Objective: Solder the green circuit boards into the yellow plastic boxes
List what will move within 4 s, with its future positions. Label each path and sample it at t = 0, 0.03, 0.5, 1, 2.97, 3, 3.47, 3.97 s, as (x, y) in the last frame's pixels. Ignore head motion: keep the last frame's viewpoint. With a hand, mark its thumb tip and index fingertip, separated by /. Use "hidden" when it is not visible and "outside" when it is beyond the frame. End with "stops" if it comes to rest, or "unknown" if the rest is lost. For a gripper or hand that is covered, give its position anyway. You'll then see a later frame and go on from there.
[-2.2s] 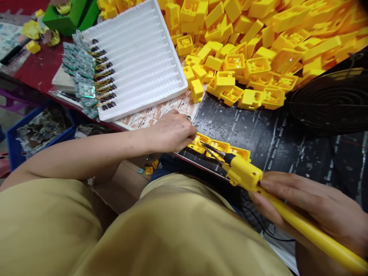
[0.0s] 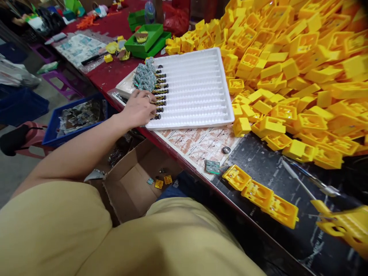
yellow soldering gun: hidden hidden (363, 213) outside outside outside outside hidden
green circuit board with wires: hidden hidden (246, 147) (237, 151) (222, 132) stops
green circuit board with wires: hidden hidden (264, 151) (310, 177) hidden hidden hidden hidden
left hand: (165, 110)/(153, 113) (165, 108)/(153, 112) (254, 123)/(253, 125) (263, 148)/(260, 150) (252, 175)/(243, 177) (253, 175)/(243, 177) (249, 176)/(241, 176) (255, 176)/(243, 176)

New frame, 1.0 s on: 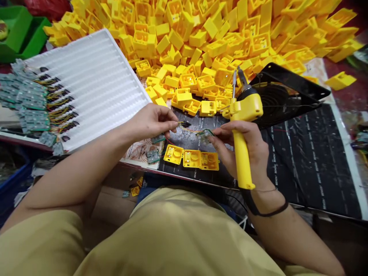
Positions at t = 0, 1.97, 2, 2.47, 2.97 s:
yellow soldering gun: (241, 130) (257, 203) (257, 203) (270, 206) hidden
green circuit board with wires: (158, 139) (144, 125) stops
left hand: (178, 125)/(177, 127) (183, 150)/(180, 154) stops
right hand: (208, 142)/(220, 131) (241, 196)/(245, 196) (242, 195)/(245, 196) (245, 195)/(252, 197) unknown

